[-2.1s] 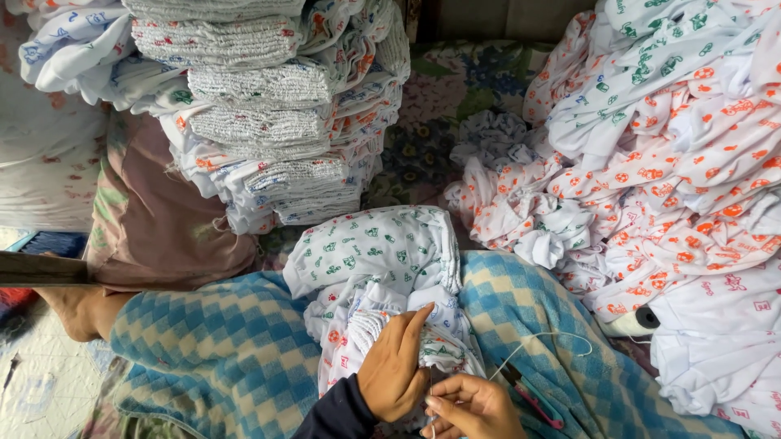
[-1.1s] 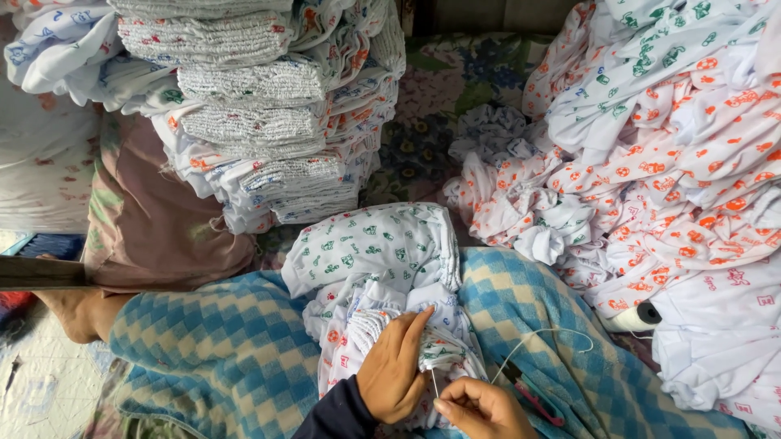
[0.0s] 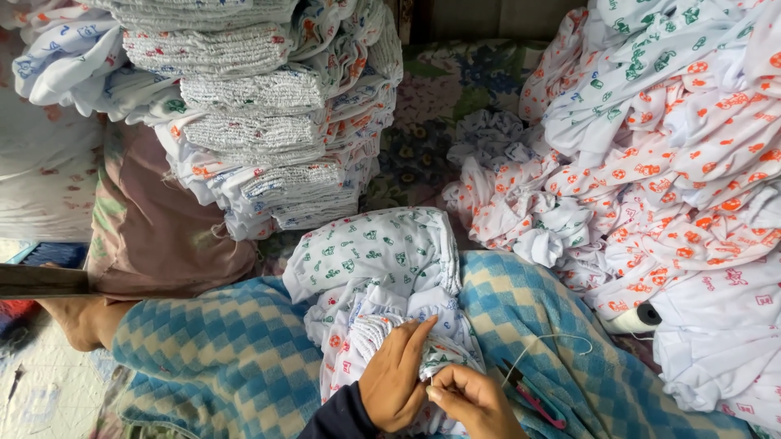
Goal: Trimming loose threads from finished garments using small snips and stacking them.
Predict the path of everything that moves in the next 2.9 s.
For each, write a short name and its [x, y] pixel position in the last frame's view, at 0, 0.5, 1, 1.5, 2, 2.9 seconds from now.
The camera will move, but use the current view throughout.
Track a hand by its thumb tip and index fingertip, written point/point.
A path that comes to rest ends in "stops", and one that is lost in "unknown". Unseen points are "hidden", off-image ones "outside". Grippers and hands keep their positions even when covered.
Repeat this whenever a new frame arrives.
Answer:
needle with white thread: [430, 383] [428, 380] [428, 385] [429, 384] [428, 365] [426, 332]
left hand: [421, 381]/[432, 319] [425, 381]/[432, 323] [417, 382]/[427, 321] [421, 382]/[428, 322] [415, 385]/[427, 332] [422, 379]/[427, 342]
right hand: [436, 395]/[434, 400] [436, 385]/[434, 391] [440, 407]/[432, 396] [442, 404]/[437, 390] [428, 380]/[434, 343] [435, 369]/[431, 354]

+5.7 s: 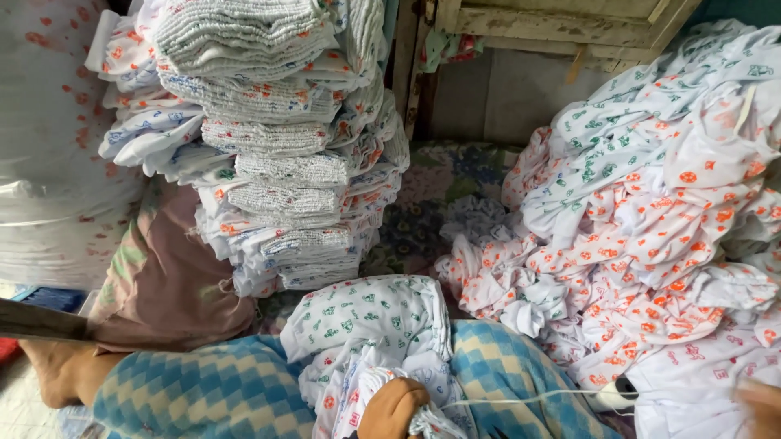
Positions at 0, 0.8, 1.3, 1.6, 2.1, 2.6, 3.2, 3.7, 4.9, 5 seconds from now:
bundle of white multicolour-print baby pants: [376, 396] [366, 405] [375, 400] [370, 404] [386, 399] [385, 400] [388, 402] [391, 402] [405, 399] [402, 398]
needle with white thread: hidden hidden [440, 395] [460, 410] [474, 411] hidden hidden hidden [585, 420] [680, 434]
left hand: [428, 421]/[428, 400] [421, 426]/[419, 399] [426, 411]/[430, 409] [438, 424]/[434, 408] [438, 435]/[435, 416] [442, 423]/[447, 392] [458, 422]/[454, 393] [445, 438]/[446, 410] [436, 430]/[440, 405] [429, 430]/[433, 408]
right hand: [701, 381]/[682, 377] [423, 417]/[423, 410] [451, 377]/[442, 381] [444, 418]/[471, 428] [448, 421]/[483, 431] [472, 433]/[471, 437] [471, 419]/[469, 417] [451, 408]/[445, 410] [616, 385]/[613, 387] [711, 398]/[707, 389]

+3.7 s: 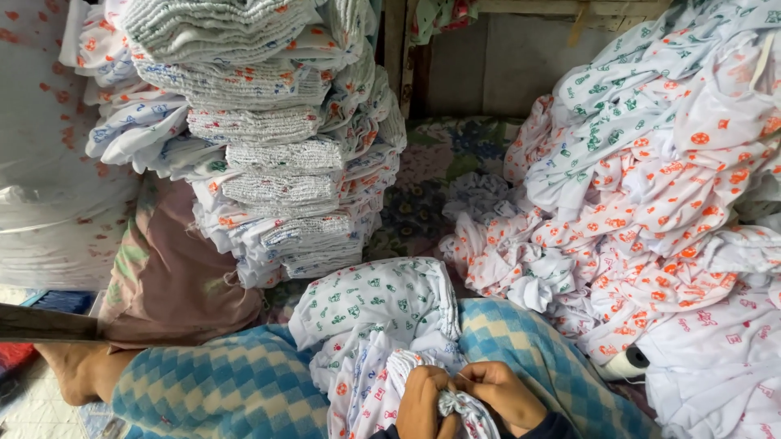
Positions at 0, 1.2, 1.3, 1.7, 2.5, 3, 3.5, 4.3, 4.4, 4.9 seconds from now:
bundle of white multicolour-print baby pants: [395, 384] [414, 382] [412, 381] [441, 376] [435, 394] stops
needle with white thread: hidden [596, 390] [694, 398] [663, 397] [467, 378] [466, 376] [468, 376] [466, 376] [466, 370] [487, 359]
small pink-handled thread snips: hidden [523, 423] [523, 423] [523, 423] [531, 434] [561, 437] [476, 402] [465, 409] [473, 408] [522, 384]
left hand: [453, 415]/[453, 387] [445, 407]/[447, 382] [437, 408]/[440, 386] [441, 419]/[441, 425] [461, 382]/[459, 383] [459, 379]/[458, 380] [456, 376]/[462, 377] [453, 378]/[459, 377] [449, 374]/[458, 368] [477, 357]/[478, 359]
right hand: [459, 384]/[454, 386] [627, 354]/[624, 356] [727, 362]/[722, 353] [680, 366]/[674, 356] outside/[538, 416] [567, 434]/[556, 427] [472, 417]/[477, 424] [454, 413]/[452, 425] [461, 411]/[460, 425] [486, 385]/[485, 388]

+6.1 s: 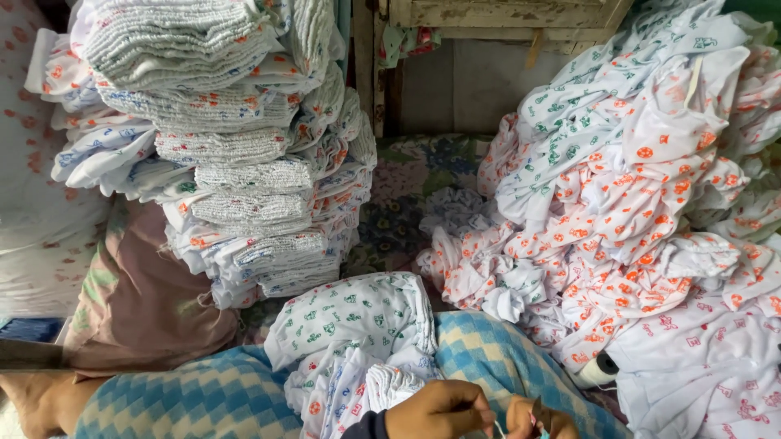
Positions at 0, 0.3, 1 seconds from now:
small pink-handled thread snips: [537, 418] [575, 430] hidden
left hand: [483, 416]/[484, 426] [490, 421]/[483, 433] [339, 397]/[353, 395]
right hand: [514, 435]/[525, 438] outside unknown

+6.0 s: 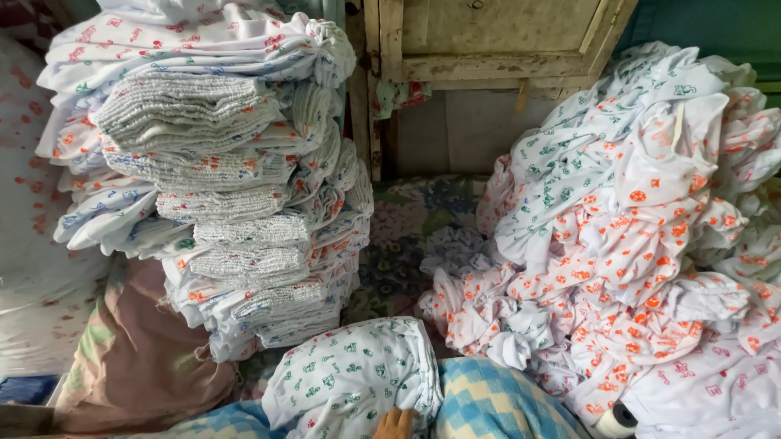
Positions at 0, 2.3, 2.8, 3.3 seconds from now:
bundle of green- and orange-print baby pants: hidden [372, 383] [361, 388] [337, 387]

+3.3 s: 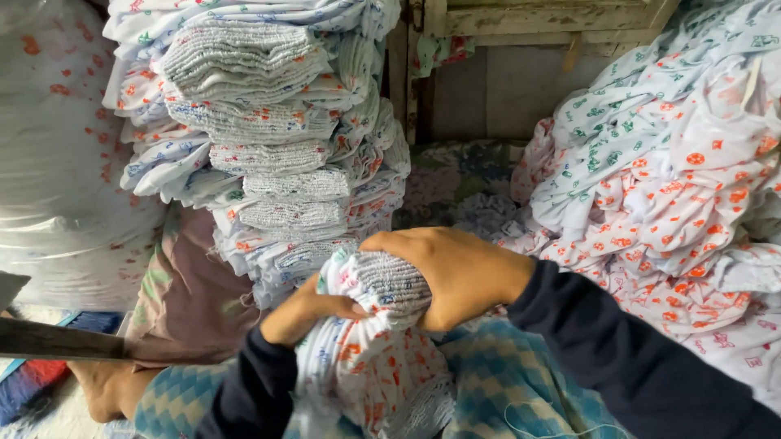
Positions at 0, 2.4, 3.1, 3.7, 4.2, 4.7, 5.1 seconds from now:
bundle of green- and orange-print baby pants: [372, 329] [407, 398] [415, 402] stops
left hand: [353, 315]/[369, 283] [371, 429]/[393, 405] [381, 397]/[384, 371] [359, 395]/[361, 393] [368, 392]/[373, 378] [369, 384]/[381, 371] [388, 382]/[398, 361]
right hand: [421, 318]/[370, 252] outside [463, 402]/[451, 382] [479, 407]/[490, 390] [474, 400]/[475, 390] [472, 394]/[472, 378] [469, 400]/[472, 371]

